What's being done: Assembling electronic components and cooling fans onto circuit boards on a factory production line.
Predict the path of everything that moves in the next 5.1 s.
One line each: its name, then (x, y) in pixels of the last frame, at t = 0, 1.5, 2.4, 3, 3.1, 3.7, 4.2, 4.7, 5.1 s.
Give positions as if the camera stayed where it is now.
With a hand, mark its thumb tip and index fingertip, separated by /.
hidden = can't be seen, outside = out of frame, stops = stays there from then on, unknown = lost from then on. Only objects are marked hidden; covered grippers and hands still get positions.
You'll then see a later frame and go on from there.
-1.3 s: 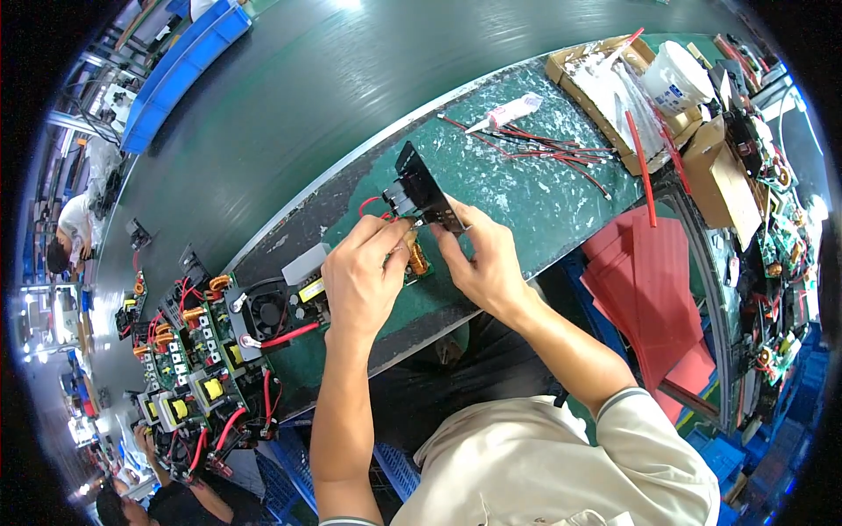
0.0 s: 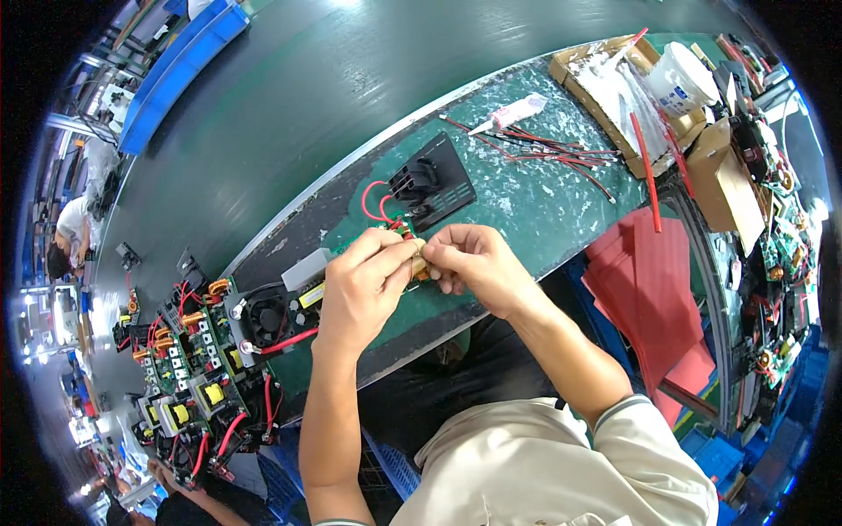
green circuit board assembly with fan and black end panel: (322, 287) (320, 285) (347, 279) stops
long red-handled brush: (646, 168) (646, 168) (646, 168) (672, 149) (683, 125) (695, 136) (693, 119) (538, 319) (510, 320)
left hand: (407, 260)/(414, 244) (395, 225)/(395, 204) (389, 298)/(341, 240) (383, 306)/(295, 266) (381, 310)/(296, 281) (385, 310)/(303, 284) (381, 317)/(299, 292) (397, 300)/(326, 267) (396, 299)/(327, 270)
right hand: (423, 252)/(425, 261) (430, 212)/(443, 203) (412, 292)/(404, 228) (657, 149)/(669, 137) (656, 108)/(663, 103) (658, 113)/(657, 106) (650, 113)/(645, 101) (464, 298)/(461, 284) (442, 302)/(434, 292)

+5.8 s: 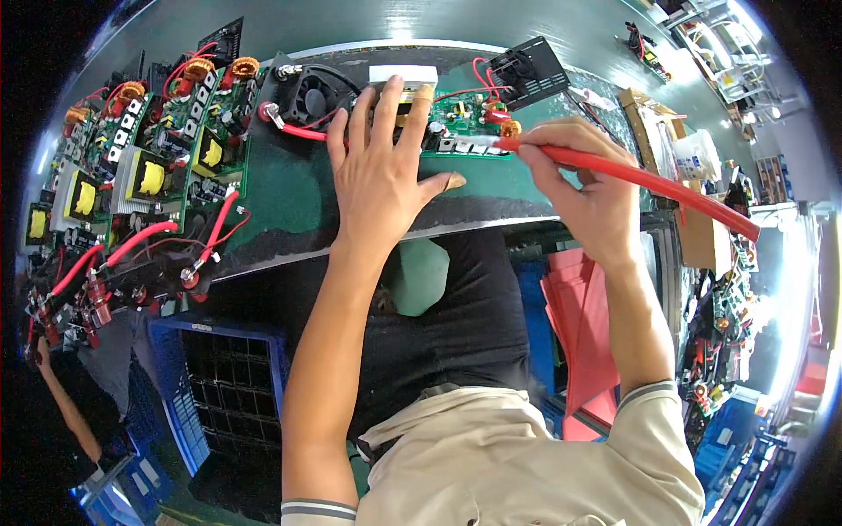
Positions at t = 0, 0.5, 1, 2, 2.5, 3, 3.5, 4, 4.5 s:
green circuit board assembly with fan and black end panel: (428, 125) (428, 125) (428, 125) (398, 122) (405, 66) outside stops
green circuit board assembly with fan and black end panel: (646, 54) (646, 54) (646, 54) (646, 54) (646, 54) (646, 54) (593, 32) outside (481, 136)
long red-handled brush: (625, 172) (632, 174) (630, 157) (696, 245) (654, 195) (664, 192) stops
left hand: (452, 181)/(430, 91) (449, 181)/(426, 94) (448, 180)/(428, 90) (297, 103)/(250, 47) outside outside (583, 5)/outside unknown
right hand: (525, 152)/(526, 138) (564, 149)/(558, 131) (537, 148)/(530, 126) (693, 213)/(697, 202) (665, 193)/(666, 170) (572, 176)/(574, 146) (570, 176)/(568, 152) (579, 164)/(570, 155) (601, 219)/(586, 214)

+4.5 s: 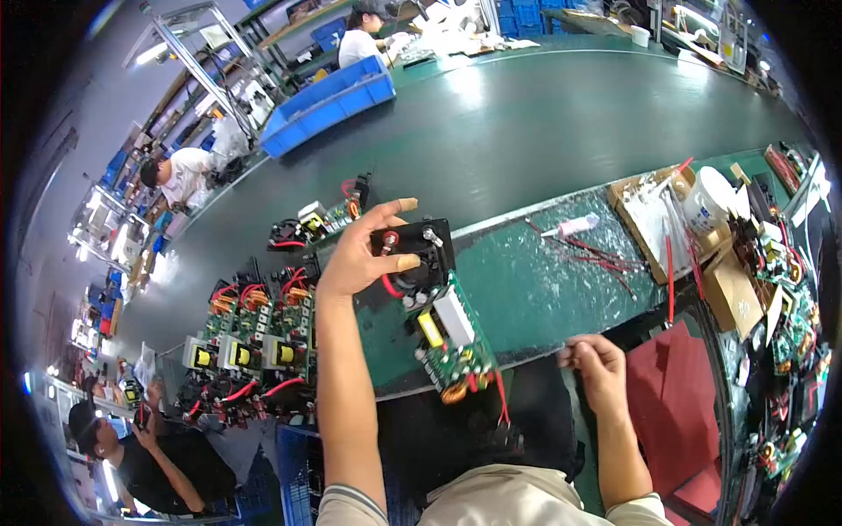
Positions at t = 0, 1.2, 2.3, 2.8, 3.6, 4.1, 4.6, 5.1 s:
green circuit board assembly with fan and black end panel: (445, 329) (459, 326) (467, 324) (470, 337) (470, 328) (471, 326) (476, 336) (476, 336)
left hand: (416, 262)/(414, 204) (414, 292)/(399, 263) (442, 300)/(438, 277) (447, 317)/(438, 294) (424, 254)/(422, 263) (449, 264)/(423, 246) (466, 298)/(465, 281) (463, 315)/(482, 268)
right hand: (580, 345)/(568, 343) (458, 286)/(468, 241) (460, 222)/(445, 240) (457, 265)/(452, 274) (479, 281)/(479, 285) stops

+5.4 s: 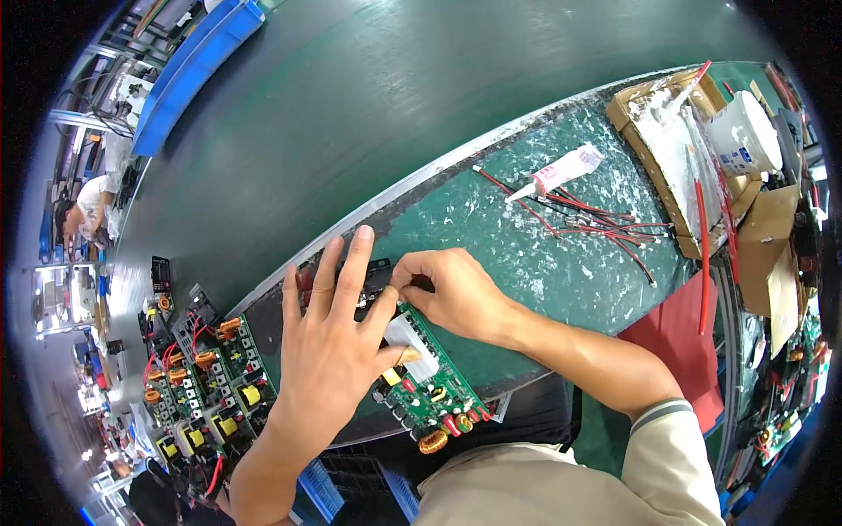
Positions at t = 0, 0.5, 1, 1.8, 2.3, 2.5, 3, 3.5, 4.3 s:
white and pink glue tube: (563, 171) (563, 171) (563, 171) (563, 171) (551, 166) (527, 209) (504, 283) (480, 272) (513, 270)
left hand: (392, 354)/(388, 294) (392, 354)/(376, 299) (384, 349)/(376, 296) (386, 343)/(379, 287) (393, 329)/(376, 282) (459, 309)/(421, 231) (461, 300)/(442, 220) (447, 293)/(402, 198) (383, 326)/(310, 266)
right hand: (408, 292)/(400, 286) (404, 294)/(396, 292) (403, 290)/(397, 289) (400, 292)/(400, 286) (571, 141)/(577, 128) (560, 183)/(564, 160) (549, 240)/(501, 237) (543, 217)/(491, 217) (566, 229)/(504, 217)

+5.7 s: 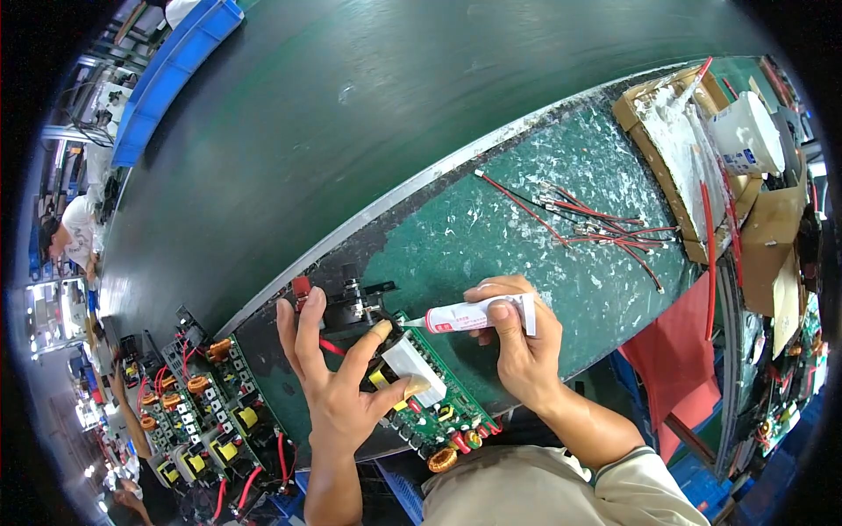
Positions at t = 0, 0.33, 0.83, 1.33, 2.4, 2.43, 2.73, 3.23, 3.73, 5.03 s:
green circuit board assembly with fan and black end panel: (416, 385) (416, 385) (416, 385) (416, 385) (435, 337) (432, 339) (426, 348) (379, 384) (363, 393) (363, 393)
white and pink glue tube: (474, 316) (475, 316) (473, 316) (579, 188) (605, 146) stops
left hand: (422, 374)/(382, 330) (421, 375)/(380, 332) (418, 376)/(381, 331) (381, 439)/(341, 404) (428, 402)/(444, 383) (428, 395)/(449, 374) (421, 374)/(440, 348) (355, 374)/(322, 354) (420, 445)/(405, 430) (371, 432)/(365, 401)
right hand: (494, 303)/(471, 297) (497, 304)/(472, 297) (494, 303)/(472, 298) (616, 173)/(582, 165) (502, 401)/(493, 370) (498, 410)/(489, 372) (486, 397)/(495, 358) (539, 288)/(544, 245) (552, 187)/(554, 166) (421, 424)/(389, 443)

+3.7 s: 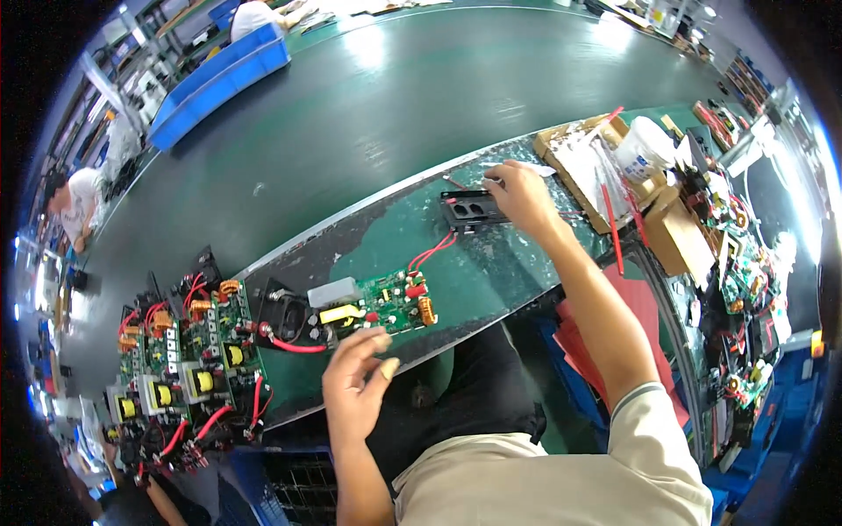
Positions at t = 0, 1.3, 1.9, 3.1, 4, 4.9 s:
thin red and black connector wire: hidden (410, 282) (415, 279) (410, 276) (389, 287) (379, 287)
left hand: (394, 365)/(384, 339) (359, 324)/(356, 306) (339, 328)/(316, 310) (396, 358)/(378, 323) (397, 351)/(368, 311) (395, 350)/(369, 312)
right hand: (487, 185)/(489, 175) (399, 321)/(376, 317) (395, 296)/(390, 290) (398, 291)/(395, 286) (381, 298)/(374, 292) (375, 297)/(368, 290)

